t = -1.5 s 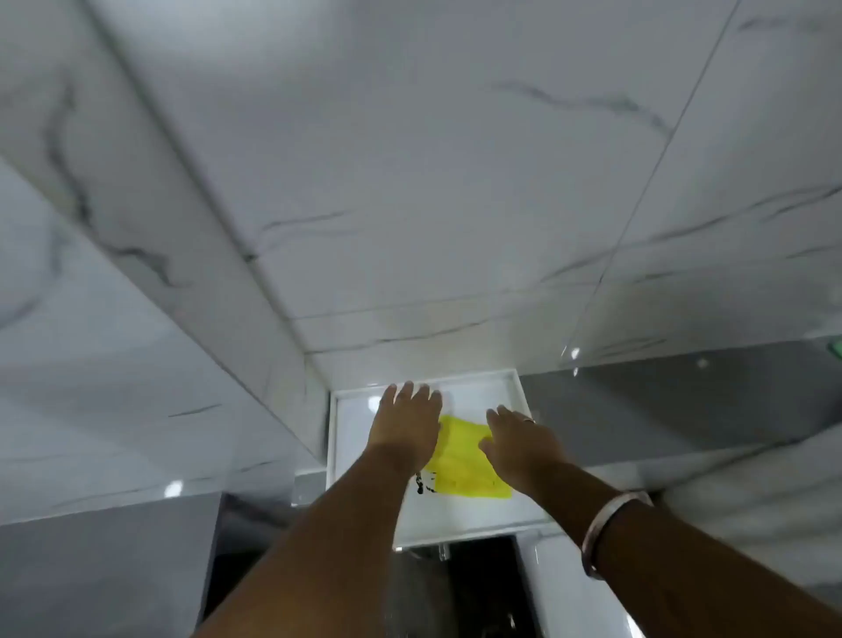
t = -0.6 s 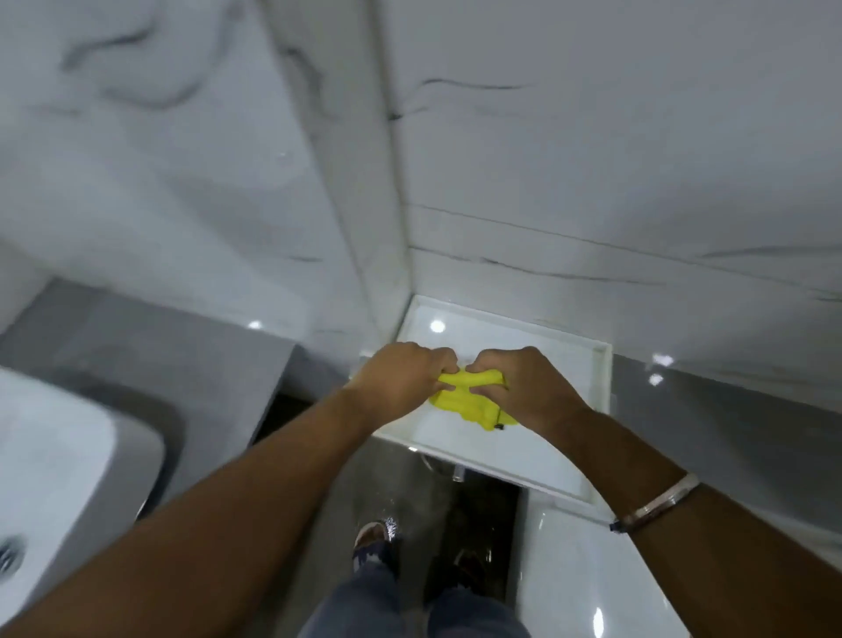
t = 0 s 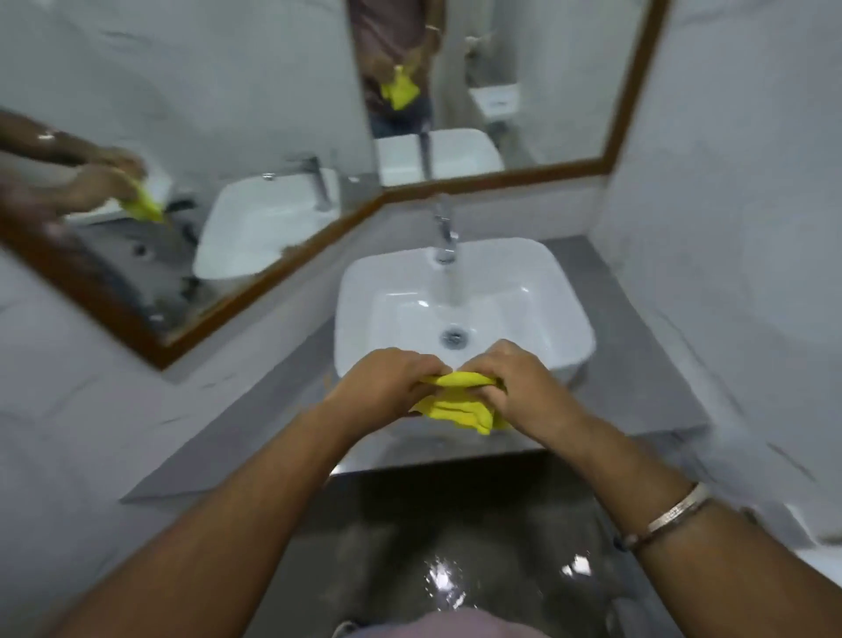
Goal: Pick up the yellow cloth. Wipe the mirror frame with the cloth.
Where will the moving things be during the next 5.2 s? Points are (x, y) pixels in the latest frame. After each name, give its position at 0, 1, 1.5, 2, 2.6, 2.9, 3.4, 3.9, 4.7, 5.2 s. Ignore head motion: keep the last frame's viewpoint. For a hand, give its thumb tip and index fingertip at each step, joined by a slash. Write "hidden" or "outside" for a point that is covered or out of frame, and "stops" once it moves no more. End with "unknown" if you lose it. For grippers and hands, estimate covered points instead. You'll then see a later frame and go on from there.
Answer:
yellow cloth: (459, 401) (141, 331) (108, 308) (157, 334) (133, 311) (2, 188) (70, 253) (11, 203) outside outside
left hand: (439, 384)/(448, 377) (115, 324)/(77, 317) outside outside outside outside outside outside unknown
right hand: (471, 389)/(455, 380) (151, 330)/(170, 315) (102, 317)/(107, 282) (153, 352)/(145, 327) (129, 337)/(120, 292) (22, 230)/outside (76, 283)/(41, 225) (21, 231)/outside outside unknown

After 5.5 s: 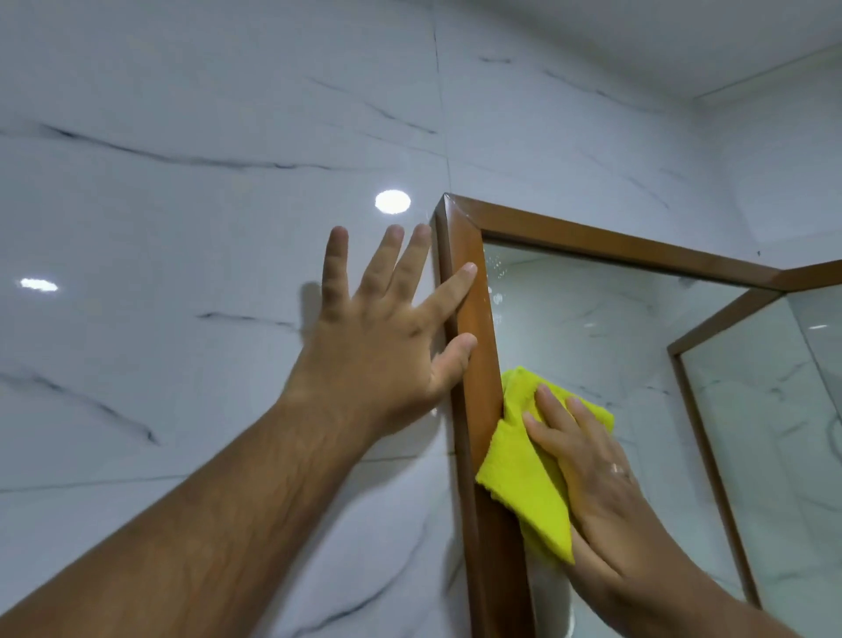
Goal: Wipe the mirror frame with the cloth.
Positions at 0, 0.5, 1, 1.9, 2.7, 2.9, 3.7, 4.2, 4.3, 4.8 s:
yellow cloth: (533, 454) (523, 350) (520, 395) (497, 313) (545, 534) (508, 319) (498, 278) outside outside outside
left hand: (466, 335)/(459, 257) (434, 332)/(411, 251) (435, 340)/(409, 263) (436, 345)/(414, 265) (436, 348)/(413, 266) (436, 348)/(413, 268) (438, 346)/(417, 264) (437, 433)/(418, 346) (448, 517)/(423, 414) outside/(444, 553)
right hand: (535, 504)/(517, 406) (516, 397)/(505, 314) (531, 449)/(505, 339) (495, 335)/(483, 292) (524, 548)/(509, 455) (486, 304)/(484, 284) (481, 272)/(481, 259) outside/(540, 587) outside outside

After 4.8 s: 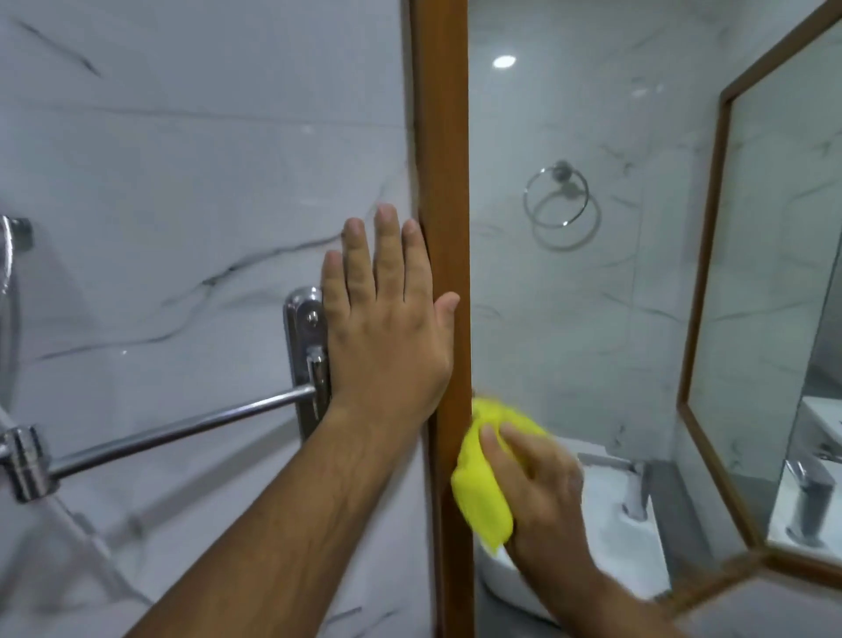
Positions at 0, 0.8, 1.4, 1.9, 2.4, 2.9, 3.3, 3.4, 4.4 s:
yellow cloth: (487, 470) (495, 451) outside (611, 621) outside (645, 590) (660, 580) (684, 568) (723, 546)
left hand: (447, 293)/(402, 222) (454, 411)/(424, 359) (481, 473)/(458, 424) (505, 514)/(498, 458) (541, 469)/(574, 426) (560, 487)/(575, 427) (579, 448)/(601, 373) (583, 463)/(602, 383) (596, 482)/(600, 383)
right hand: (502, 478)/(503, 427) (495, 447)/(503, 408) outside (609, 614)/(602, 603) (547, 636)/(562, 611) (631, 592)/(640, 577) (645, 577)/(657, 566) (675, 569)/(687, 561) (714, 542)/(732, 544)

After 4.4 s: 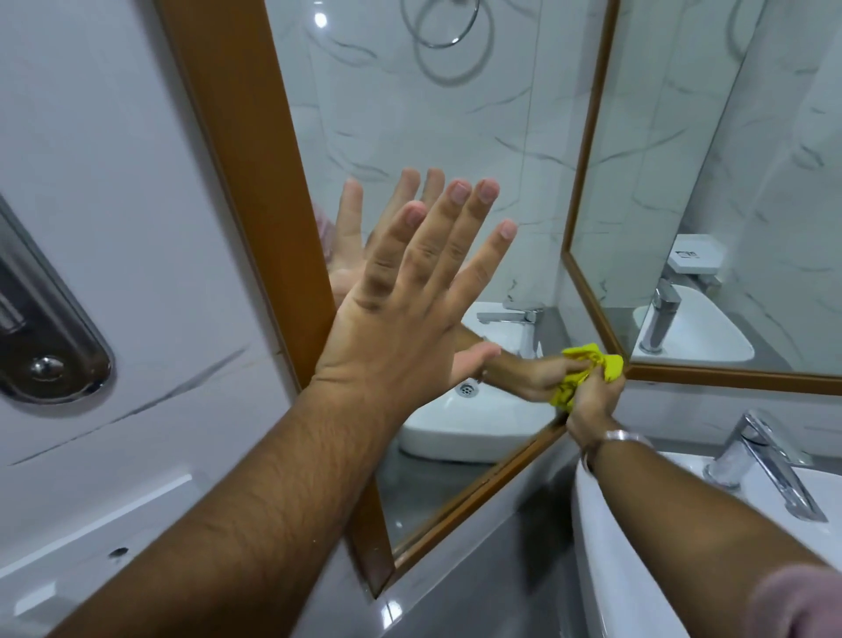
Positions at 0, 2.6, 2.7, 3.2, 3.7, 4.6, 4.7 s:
yellow cloth: (601, 368) (638, 326) (648, 307) (715, 120) outside outside outside
left hand: (506, 340)/(513, 208) (506, 352)/(508, 215) (504, 352)/(504, 217) (525, 149)/outside unknown
right hand: (596, 367)/(608, 364) (632, 323)/(635, 327) (641, 301)/(644, 302) (705, 116)/(712, 102) outside outside outside

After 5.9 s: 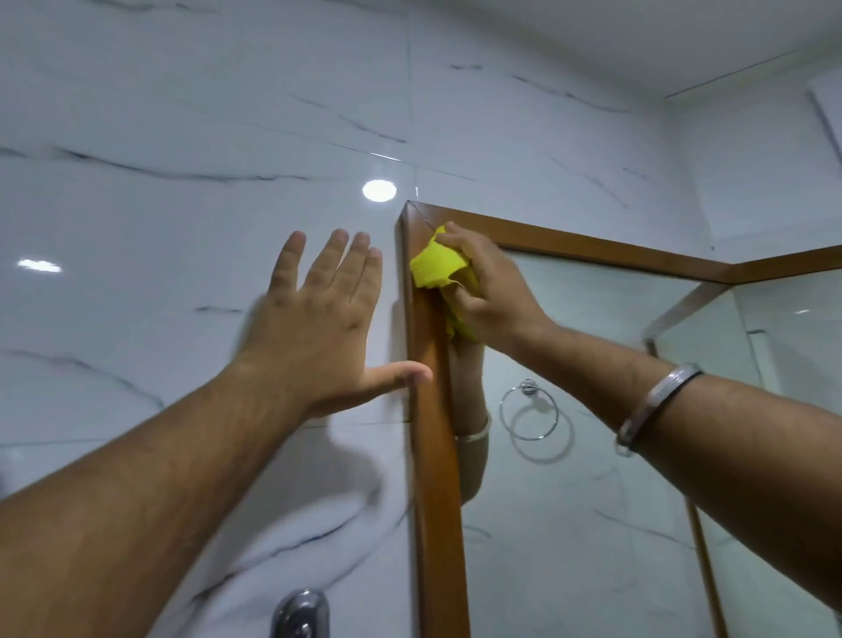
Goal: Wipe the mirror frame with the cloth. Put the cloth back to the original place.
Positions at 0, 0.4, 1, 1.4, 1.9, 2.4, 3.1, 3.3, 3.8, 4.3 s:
yellow cloth: (441, 267) (466, 467) (468, 581) outside outside outside (482, 616) outside outside hidden
left hand: (430, 361)/(367, 255) (454, 460)/(385, 345) (408, 486)/(382, 389) outside/(402, 564) outside outside outside outside outside unknown
right hand: (452, 294)/(438, 247) (459, 500)/(457, 428) (472, 618)/(475, 522) outside outside outside outside/(482, 585) outside outside unknown

